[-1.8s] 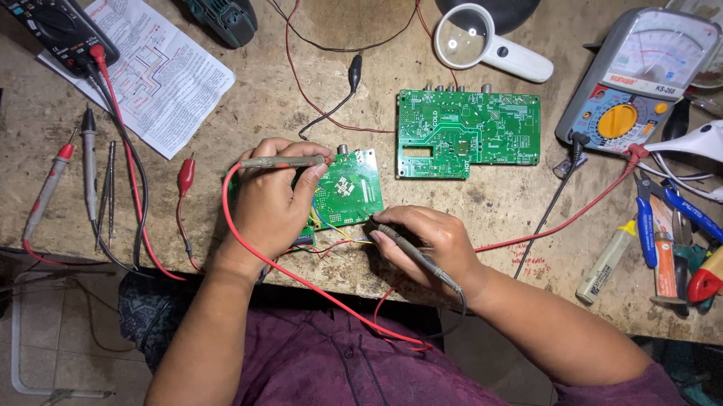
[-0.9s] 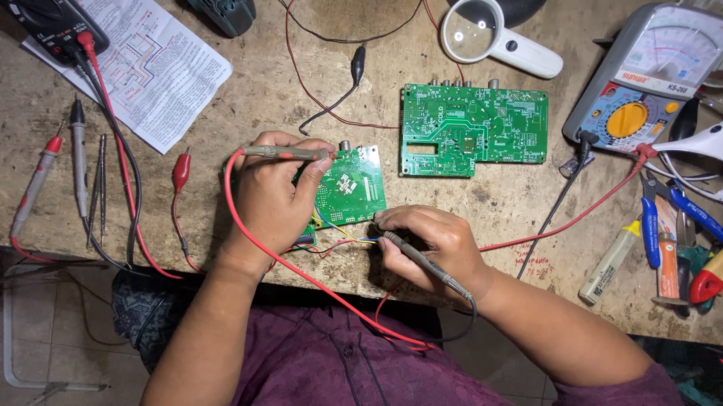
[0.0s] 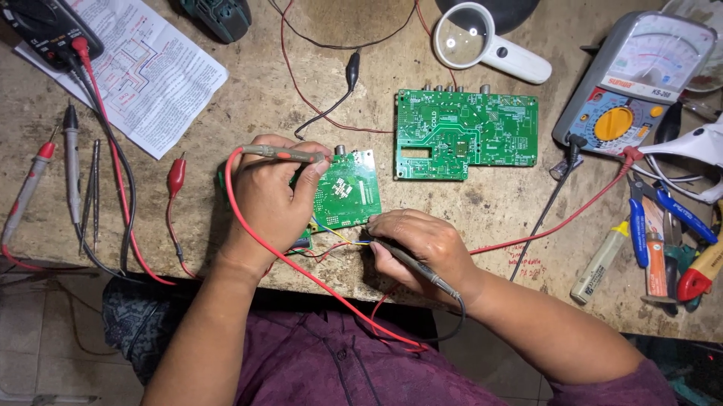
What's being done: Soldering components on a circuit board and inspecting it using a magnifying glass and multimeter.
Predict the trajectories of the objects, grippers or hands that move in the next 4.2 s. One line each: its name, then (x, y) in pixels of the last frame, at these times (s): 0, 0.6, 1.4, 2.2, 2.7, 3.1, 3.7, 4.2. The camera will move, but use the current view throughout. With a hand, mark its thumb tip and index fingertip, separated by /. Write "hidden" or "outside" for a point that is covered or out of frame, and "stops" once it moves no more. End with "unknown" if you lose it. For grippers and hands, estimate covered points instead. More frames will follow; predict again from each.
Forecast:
grey multimeter probe with red tip and red lead: (284, 153) (284, 154) (283, 154) (284, 154) (284, 152) (282, 154) (285, 155) (291, 255)
grey multimeter probe with black tip and black lead: (415, 265) (416, 264) (416, 263) (416, 263) (417, 262) (417, 262) (430, 249) (434, 228)
left hand: (324, 163)/(327, 155) (324, 163)/(327, 156) (323, 164)/(327, 154) (324, 163)/(328, 155) (323, 164)/(327, 155) (321, 165)/(326, 157) (323, 164)/(328, 156) (338, 231)/(334, 215)
right hand: (371, 243)/(371, 237) (373, 242)/(373, 236) (374, 241)/(375, 235) (374, 240)/(374, 233) (375, 240)/(374, 232) (377, 241)/(376, 233) (383, 232)/(384, 225) (390, 217)/(387, 205)

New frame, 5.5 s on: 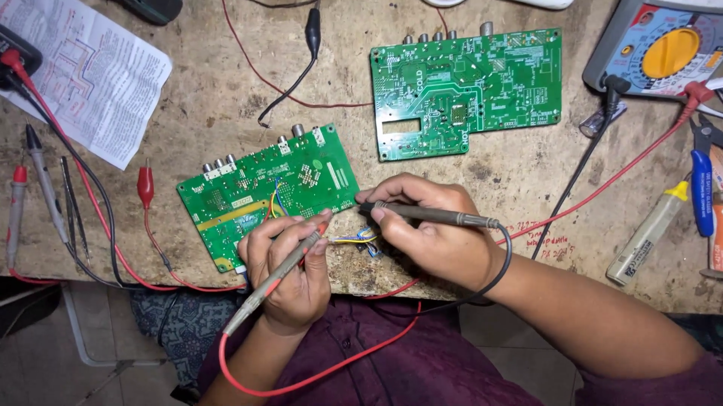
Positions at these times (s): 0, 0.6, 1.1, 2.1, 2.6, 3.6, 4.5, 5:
grey multimeter probe with red tip and red lead: (280, 272) (279, 280) (277, 282) (278, 294) (280, 299) (291, 302) (294, 289) (300, 282)
grey multimeter probe with black tip and black lead: (429, 214) (556, 88) (543, 13) (464, 242) (462, 244) (462, 244) (481, 246) (502, 123)
white magnifying glass: (497, 2) outside outside (367, 232) (366, 234) (370, 235) (389, 235) (435, 96)
right hand: (378, 213)/(370, 205) (533, 20)/(536, 12) outside (406, 251)/(428, 229) (405, 253)/(426, 237) (403, 254)/(427, 238) (420, 254)/(445, 231) (439, 126)/(474, 105)

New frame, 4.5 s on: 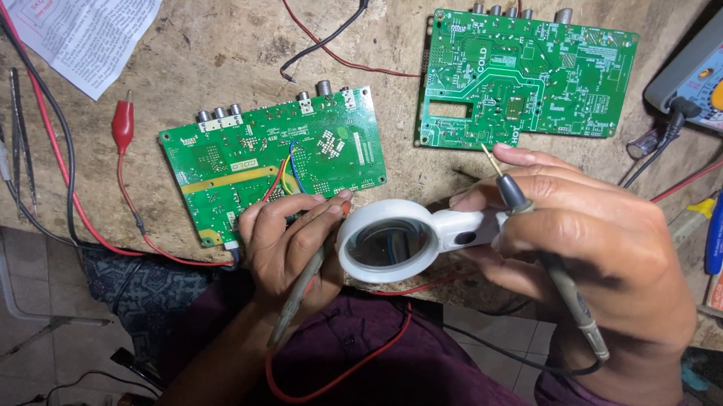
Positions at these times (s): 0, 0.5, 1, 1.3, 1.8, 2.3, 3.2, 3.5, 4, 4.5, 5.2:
grey multimeter probe with black tip and black lead: (551, 265) (577, 127) (590, 216) (451, 232) (441, 245) (441, 244) (439, 241) (440, 240) (441, 243) (434, 243) (441, 241)
white magnifying glass: (430, 233) (496, 81) (493, 85) stops
right hand: (470, 262)/(507, 240) (498, 118)/(550, 100) (536, 144)/(511, 99) (398, 209)/(400, 189) (388, 220)/(394, 215) (386, 217)/(391, 211) (387, 217)/(391, 209) (386, 216)/(393, 209) (385, 216)/(389, 209) (386, 220)/(383, 204) (387, 217)/(389, 208)

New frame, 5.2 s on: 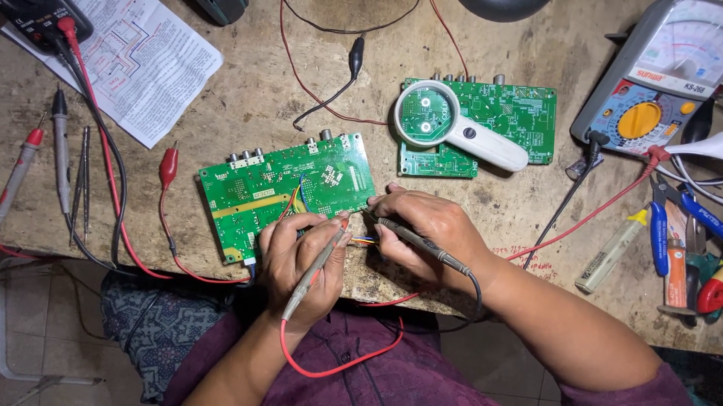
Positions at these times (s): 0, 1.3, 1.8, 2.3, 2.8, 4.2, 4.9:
grey multimeter probe with red tip and red lead: (314, 270) (304, 266) (279, 268) (232, 206) (251, 158) (252, 150) (252, 152)
grey multimeter probe with black tip and black lead: (420, 241) (435, 225) (443, 205) (496, 164) (476, 192) (487, 235) (481, 239)
white magnifying glass: (454, 127) (454, 127) (454, 127) (456, 122) (425, 158) (419, 228) (414, 234)
left hand: (343, 233)/(336, 227) (339, 230)/(331, 223) (331, 230)/(321, 222) (293, 181)/(286, 176) (303, 151)/(302, 148) (309, 143)/(304, 146) (307, 143)/(305, 146)
right hand: (377, 224)/(378, 217) (390, 216)/(387, 209) (391, 202)/(392, 200) (449, 132)/(478, 117) (423, 179)/(444, 151) (427, 247)/(442, 220) (422, 251)/(432, 226)

